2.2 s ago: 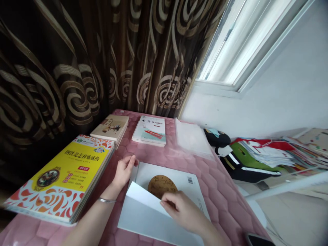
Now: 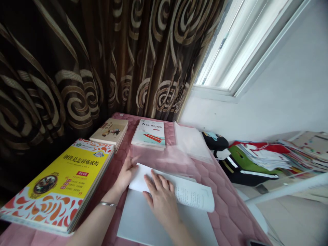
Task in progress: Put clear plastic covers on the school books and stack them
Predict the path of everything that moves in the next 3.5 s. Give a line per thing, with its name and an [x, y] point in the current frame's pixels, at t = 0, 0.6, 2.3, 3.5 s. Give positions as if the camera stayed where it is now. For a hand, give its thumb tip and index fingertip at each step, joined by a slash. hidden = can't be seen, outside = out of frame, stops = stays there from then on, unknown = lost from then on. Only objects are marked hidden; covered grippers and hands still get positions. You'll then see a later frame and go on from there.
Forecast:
right hand: [145, 190]/[145, 176] [145, 189]/[144, 176] [194, 171]/[196, 162] [199, 170]/[201, 160]

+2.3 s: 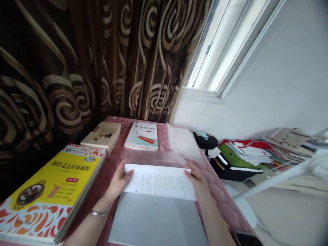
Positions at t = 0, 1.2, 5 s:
right hand: [184, 170]/[187, 161] [189, 169]/[191, 160] [188, 170]/[188, 176]

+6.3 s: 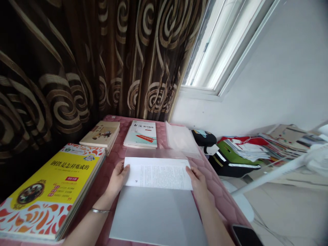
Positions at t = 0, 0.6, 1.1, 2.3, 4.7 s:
pale book with a gold circle on its cover: [157, 194] [157, 193] [157, 192] [157, 191] [157, 187]
clear plastic book cover: [156, 153] [156, 150] [156, 149] [156, 147] [155, 143]

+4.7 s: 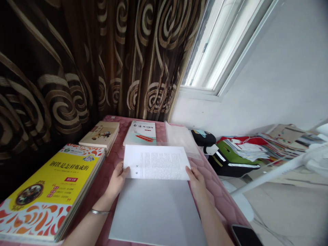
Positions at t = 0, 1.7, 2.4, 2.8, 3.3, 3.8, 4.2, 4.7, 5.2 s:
pale book with a gold circle on its cover: [156, 187] [157, 184] [157, 185] [156, 188] [154, 190] [151, 201] [151, 199] [151, 200] [149, 198]
left hand: [130, 167]/[130, 163] [132, 166]/[131, 163] [131, 167]/[130, 164] [155, 227]/[160, 209] [152, 244]/[154, 239] [151, 245]/[157, 217] [150, 205]/[150, 184] [146, 198]/[145, 181] [151, 180]/[153, 168]
right hand: [186, 167]/[187, 174] [185, 168]/[185, 174] [185, 167]/[183, 166] [185, 165]/[183, 167] [181, 165]/[181, 170] [177, 175]/[177, 174] [178, 175]/[180, 168] [150, 194]/[151, 180] [161, 187]/[163, 174]

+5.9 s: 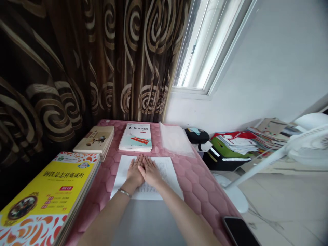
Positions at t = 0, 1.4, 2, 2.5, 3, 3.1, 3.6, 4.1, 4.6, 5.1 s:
left hand: [145, 170]/[145, 158] [147, 170]/[145, 158] [124, 164]/[122, 157] [149, 170]/[145, 159] [147, 169]/[142, 158] [141, 167]/[135, 157] [140, 189]/[139, 177] [142, 190]/[139, 178] stops
right hand: [139, 166]/[143, 158] [139, 165]/[143, 157] [159, 165]/[163, 157] [157, 165]/[162, 158] [155, 166]/[160, 159] [159, 166]/[165, 159] [157, 165]/[161, 160] [119, 162]/[128, 159] [118, 170]/[126, 163] [121, 157]/[127, 158]

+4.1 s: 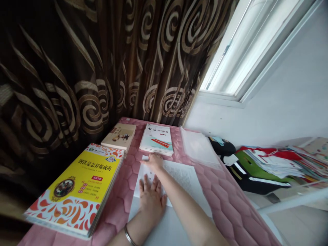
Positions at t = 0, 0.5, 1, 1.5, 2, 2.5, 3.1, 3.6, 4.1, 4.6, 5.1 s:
left hand: [165, 195]/[161, 181] [165, 194]/[160, 182] [165, 196]/[160, 181] [165, 194]/[160, 180] [166, 194]/[160, 180] [163, 193]/[160, 179] [205, 202]/[195, 185] stops
right hand: [141, 160]/[149, 159] [140, 169]/[146, 162] [142, 156]/[147, 158] [138, 167]/[145, 164] [147, 166]/[146, 161] [191, 186]/[185, 182] [194, 179]/[196, 176] [193, 168]/[197, 170] unknown

